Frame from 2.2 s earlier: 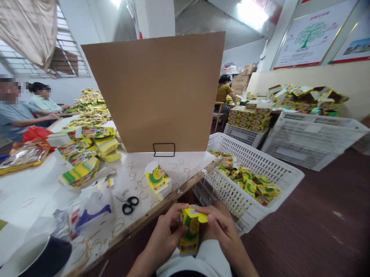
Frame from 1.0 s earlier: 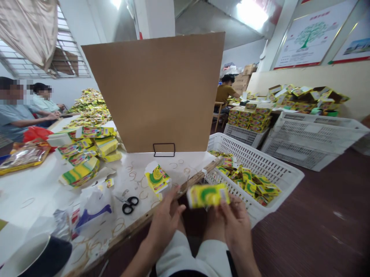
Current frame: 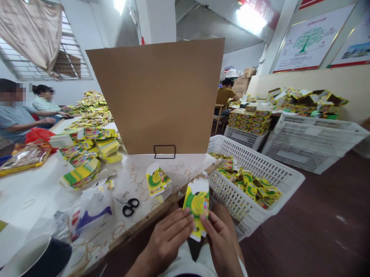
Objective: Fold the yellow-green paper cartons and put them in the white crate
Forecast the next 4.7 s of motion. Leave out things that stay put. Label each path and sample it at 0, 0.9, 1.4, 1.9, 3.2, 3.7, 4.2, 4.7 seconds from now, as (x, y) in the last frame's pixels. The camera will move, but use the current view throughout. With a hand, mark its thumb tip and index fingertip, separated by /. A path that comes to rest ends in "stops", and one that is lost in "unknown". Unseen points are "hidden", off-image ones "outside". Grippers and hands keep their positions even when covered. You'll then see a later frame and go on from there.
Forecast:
yellow-green paper carton: (197, 206) (184, 216) (186, 235) (187, 240) (188, 238) (191, 233) (189, 232) (193, 231)
left hand: (181, 232)/(195, 225) (182, 217)/(188, 205) (182, 213)/(196, 225) unknown
right hand: (202, 215)/(195, 209) (190, 223)/(189, 218) (194, 225)/(193, 210) (199, 222)/(198, 226) (196, 223)/(193, 222) unknown

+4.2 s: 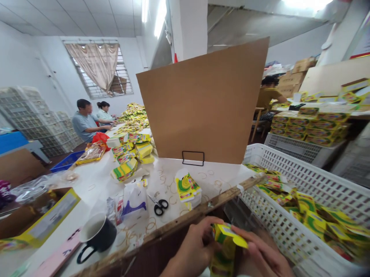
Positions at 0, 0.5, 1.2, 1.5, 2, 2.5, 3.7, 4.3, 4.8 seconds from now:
yellow-green paper carton: (225, 249) (227, 249) (254, 218) hidden hidden hidden hidden hidden hidden
left hand: (224, 254)/(225, 226) (226, 255)/(230, 227) (212, 220)/(210, 203) (186, 192)/(177, 184) (182, 189)/(178, 183) (181, 190)/(178, 187) (181, 194)/(175, 187) (179, 197)/(179, 193) (178, 195)/(179, 190)
right hand: (236, 246)/(229, 230) (228, 241)/(231, 227) (274, 231)/(275, 224) (262, 230)/(260, 222) (243, 231)/(238, 227) (234, 233)/(230, 230) (209, 203)/(201, 207) (190, 190)/(188, 188) (189, 190)/(187, 184)

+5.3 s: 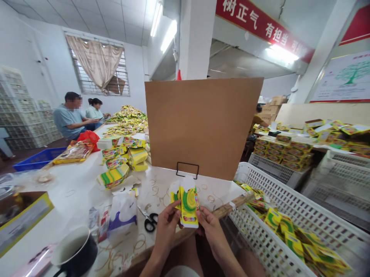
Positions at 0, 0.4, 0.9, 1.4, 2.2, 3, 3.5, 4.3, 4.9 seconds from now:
yellow-green paper carton: (189, 205) (199, 204) (208, 235) (212, 241) (215, 241) (216, 250) (226, 267) outside outside
left hand: (183, 210)/(182, 203) (181, 203)/(181, 200) (205, 230)/(214, 226) (207, 233)/(217, 232) (206, 220)/(207, 212) (215, 238)/(221, 239) (225, 271)/(218, 236) outside/(225, 246) (226, 275)/(221, 242)
right hand: (196, 210)/(191, 208) (206, 216)/(205, 227) (215, 247)/(209, 249) (219, 248)/(211, 244) (222, 254)/(216, 250) (225, 261)/(219, 269) (239, 262)/(233, 238) (234, 266)/(226, 247) (231, 263)/(225, 243)

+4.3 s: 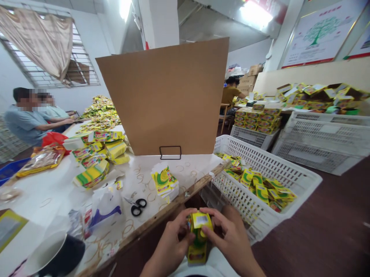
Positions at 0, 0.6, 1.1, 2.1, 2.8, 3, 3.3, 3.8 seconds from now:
yellow-green paper carton: (162, 178) (162, 178) (162, 178) (191, 197) (192, 222) (190, 221) (191, 221) (197, 219)
left hand: (199, 238)/(198, 212) (197, 234)/(195, 209) (199, 234)/(199, 211) (179, 213)/(188, 205) (188, 216)/(197, 208) (190, 215)/(196, 208) (194, 214)/(199, 213) (196, 221)/(187, 198)
right hand: (203, 225)/(200, 212) (202, 224)/(199, 209) (205, 223)/(201, 215) (213, 211)/(203, 210) (199, 220)/(197, 217) (198, 222)/(198, 218) (198, 221)/(198, 219) (203, 220)/(205, 206)

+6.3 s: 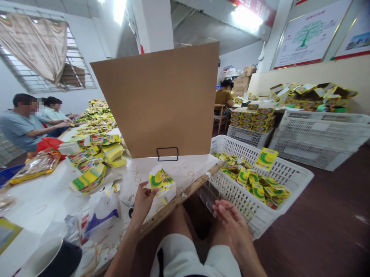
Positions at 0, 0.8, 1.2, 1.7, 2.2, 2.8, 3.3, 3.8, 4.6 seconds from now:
yellow-green paper carton: (157, 179) (189, 218) (191, 216) (192, 216) (197, 234) (199, 233) (197, 233) (216, 190) hidden
yellow-green paper carton: hidden (160, 180) (160, 180) (160, 180) (160, 180) (160, 180) (160, 180) (160, 180) (198, 205)
left hand: (157, 186)/(150, 182) (183, 218)/(194, 207) (191, 223)/(196, 207) (191, 219)/(182, 195) (198, 239)/(190, 207) (198, 233)/(197, 211) (199, 232)/(197, 210) (186, 211)/(184, 194) (195, 238)/(203, 235)
right hand: (222, 205)/(223, 201) (200, 222)/(201, 215) (197, 221)/(197, 214) (199, 222)/(202, 202) (203, 220)/(201, 222) (201, 222)/(200, 211) (200, 221)/(200, 208) (230, 204)/(233, 202) (207, 212)/(205, 208)

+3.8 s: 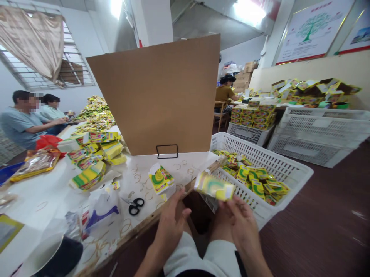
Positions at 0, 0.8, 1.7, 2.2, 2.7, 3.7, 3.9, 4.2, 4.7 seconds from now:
yellow-green paper carton: (159, 177) (196, 202) (188, 218) (194, 229) (193, 229) (196, 230) (196, 230) (194, 228) (197, 225)
left hand: (185, 208)/(183, 191) (193, 234)/(202, 231) (187, 210)/(192, 209) (194, 231)/(189, 209) (194, 232)/(186, 197) (197, 230)/(195, 208) (197, 229)/(196, 206) (195, 227)/(193, 205) (194, 221)/(193, 201)
right hand: (229, 201)/(232, 199) (205, 209)/(203, 205) (194, 218)/(194, 221) (201, 219)/(197, 205) (202, 217)/(204, 194) (200, 220)/(199, 207) (197, 221)/(199, 206) (199, 218)/(198, 202) (207, 209)/(207, 202)

